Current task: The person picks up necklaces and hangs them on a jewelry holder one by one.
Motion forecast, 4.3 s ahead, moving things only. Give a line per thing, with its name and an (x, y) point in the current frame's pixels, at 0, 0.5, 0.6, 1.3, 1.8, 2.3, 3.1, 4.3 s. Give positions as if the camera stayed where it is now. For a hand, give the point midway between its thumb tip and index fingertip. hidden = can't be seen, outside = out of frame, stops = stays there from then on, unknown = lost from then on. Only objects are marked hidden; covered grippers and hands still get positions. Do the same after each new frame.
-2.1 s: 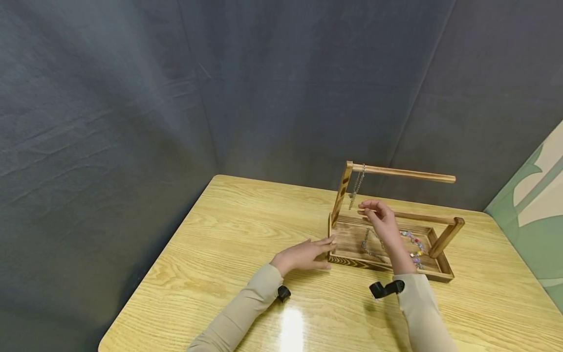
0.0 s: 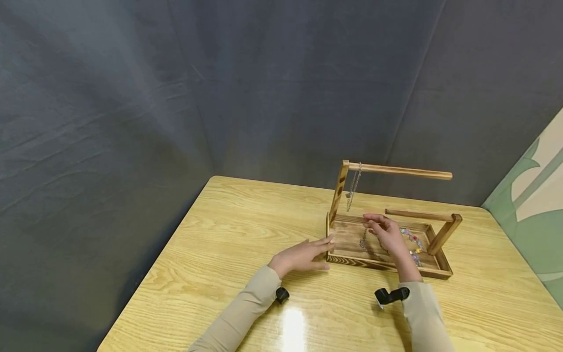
right hand: (373, 218) (370, 222) (372, 222) (372, 228) (372, 232) (371, 236) stops

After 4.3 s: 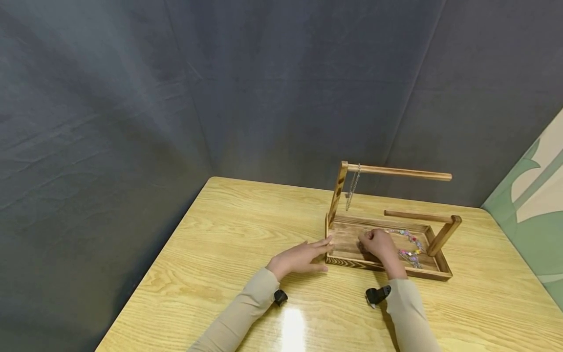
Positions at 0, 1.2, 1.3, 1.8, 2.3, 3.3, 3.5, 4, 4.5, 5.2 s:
long thin metal chain necklace: (363, 245) (363, 243) (363, 243) (362, 241) (361, 240) (360, 237) (359, 236) (360, 234) (362, 232) (365, 228)
right hand: (372, 239) (369, 232) (368, 231) (366, 228) (364, 222) (361, 218) (362, 217) (363, 214) (367, 210) (373, 198)

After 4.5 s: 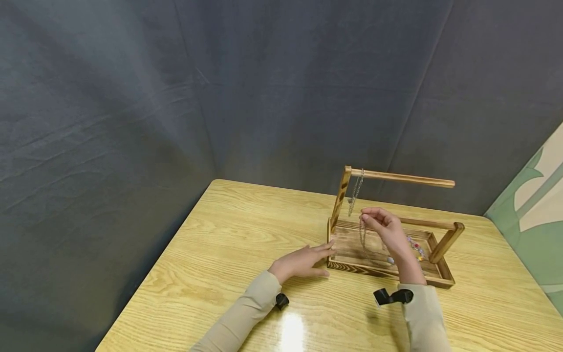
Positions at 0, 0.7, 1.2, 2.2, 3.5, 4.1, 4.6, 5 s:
long thin metal chain necklace: (364, 237) (367, 232) (371, 227) (375, 215) (384, 211) (393, 211) (398, 211) (404, 212)
right hand: (369, 215) (376, 203) (382, 195) (394, 182) (405, 176) (414, 176) (421, 176) (427, 176)

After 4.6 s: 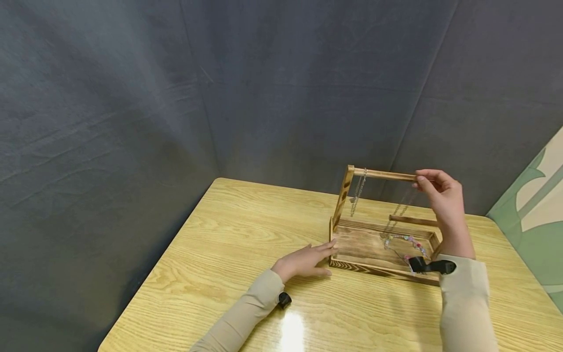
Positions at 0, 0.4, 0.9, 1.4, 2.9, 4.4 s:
long thin metal chain necklace: (401, 210) (407, 211) (414, 210) (423, 209) (443, 210) (437, 209)
right hand: (424, 176) (430, 176) (438, 176) (447, 174) (471, 172) (464, 172)

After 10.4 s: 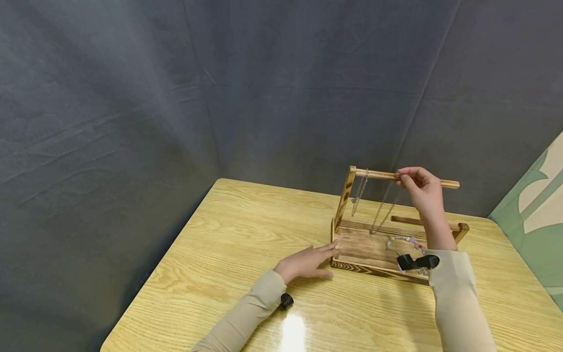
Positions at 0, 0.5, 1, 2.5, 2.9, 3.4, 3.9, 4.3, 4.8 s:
right hand: (407, 174) (407, 177) (406, 178) (405, 185) (404, 186) (406, 190) (407, 192) (406, 194) (405, 197)

